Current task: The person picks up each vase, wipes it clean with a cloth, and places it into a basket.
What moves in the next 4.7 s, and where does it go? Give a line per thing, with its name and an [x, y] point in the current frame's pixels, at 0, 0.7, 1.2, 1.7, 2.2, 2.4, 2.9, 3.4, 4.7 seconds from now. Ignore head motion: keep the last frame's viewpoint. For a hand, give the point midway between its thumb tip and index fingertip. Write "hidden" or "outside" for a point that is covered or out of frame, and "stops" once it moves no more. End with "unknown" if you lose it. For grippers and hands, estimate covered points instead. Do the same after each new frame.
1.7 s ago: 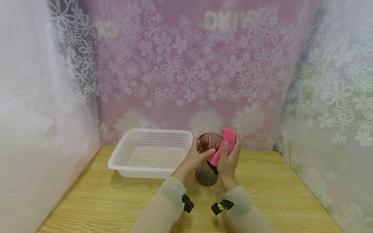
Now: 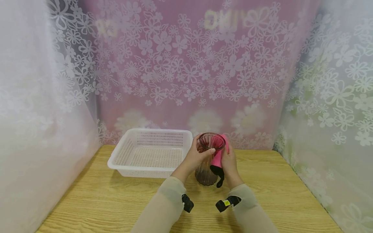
pink cloth with black trim: [219, 159] [219, 166] [219, 169] [219, 170] [220, 173] [220, 173] [221, 171] [226, 168] [231, 155]
right hand: [227, 140] [224, 149] [224, 152] [224, 156] [223, 159] [224, 159] [227, 157] [233, 153] [242, 137]

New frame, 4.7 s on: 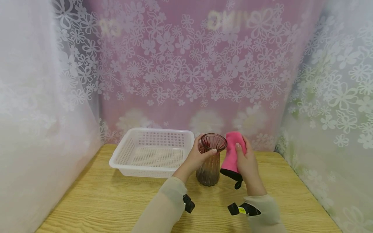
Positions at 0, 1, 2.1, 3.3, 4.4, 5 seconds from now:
pink cloth with black trim: [233, 156] [225, 150] [223, 154] [220, 168] [220, 174] [221, 175]
right hand: [243, 138] [237, 137] [234, 141] [226, 153] [226, 161] [226, 161]

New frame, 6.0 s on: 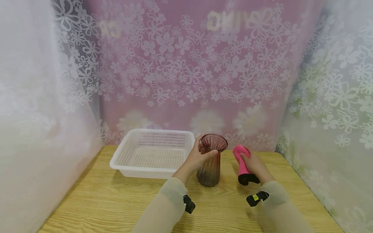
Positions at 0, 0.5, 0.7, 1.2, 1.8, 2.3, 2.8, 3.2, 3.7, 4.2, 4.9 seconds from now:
pink cloth with black trim: [243, 164] [255, 165] [256, 167] [254, 172] stops
left hand: [214, 141] [214, 141] [214, 141] [214, 141] [214, 141] [214, 141] [214, 142] [215, 144] [216, 147] [217, 151] [217, 153]
right hand: [246, 149] [256, 150] [256, 152] [251, 159] [250, 161] stops

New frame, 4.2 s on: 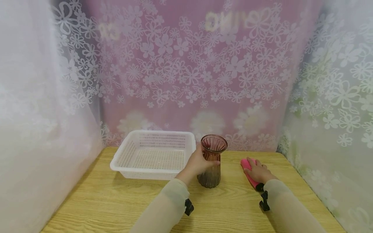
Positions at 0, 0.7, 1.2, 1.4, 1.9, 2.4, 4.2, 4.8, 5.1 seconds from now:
ribbed purple glass vase: [211, 162] [211, 164] [211, 163] [210, 161] [200, 153] [187, 142] hidden [147, 140] [147, 140]
left hand: [217, 151] [217, 153] [217, 153] [216, 150] [202, 142] [188, 135] unknown
right hand: [250, 163] [250, 163] [250, 164] [247, 163] [239, 160] [230, 154] [197, 150] [185, 158] [183, 159]

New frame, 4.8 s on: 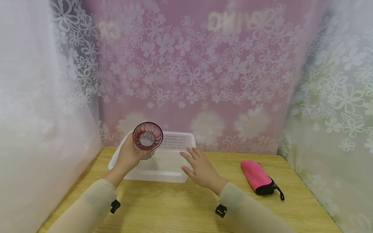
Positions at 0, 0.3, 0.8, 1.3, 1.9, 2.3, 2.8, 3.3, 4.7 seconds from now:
ribbed purple glass vase: [147, 141] [146, 141] [147, 141] [146, 142] [147, 146] [148, 149] [147, 153] stops
left hand: [153, 140] [152, 140] [155, 139] [156, 138] [161, 143] [163, 148] [164, 152] [166, 154] [167, 154]

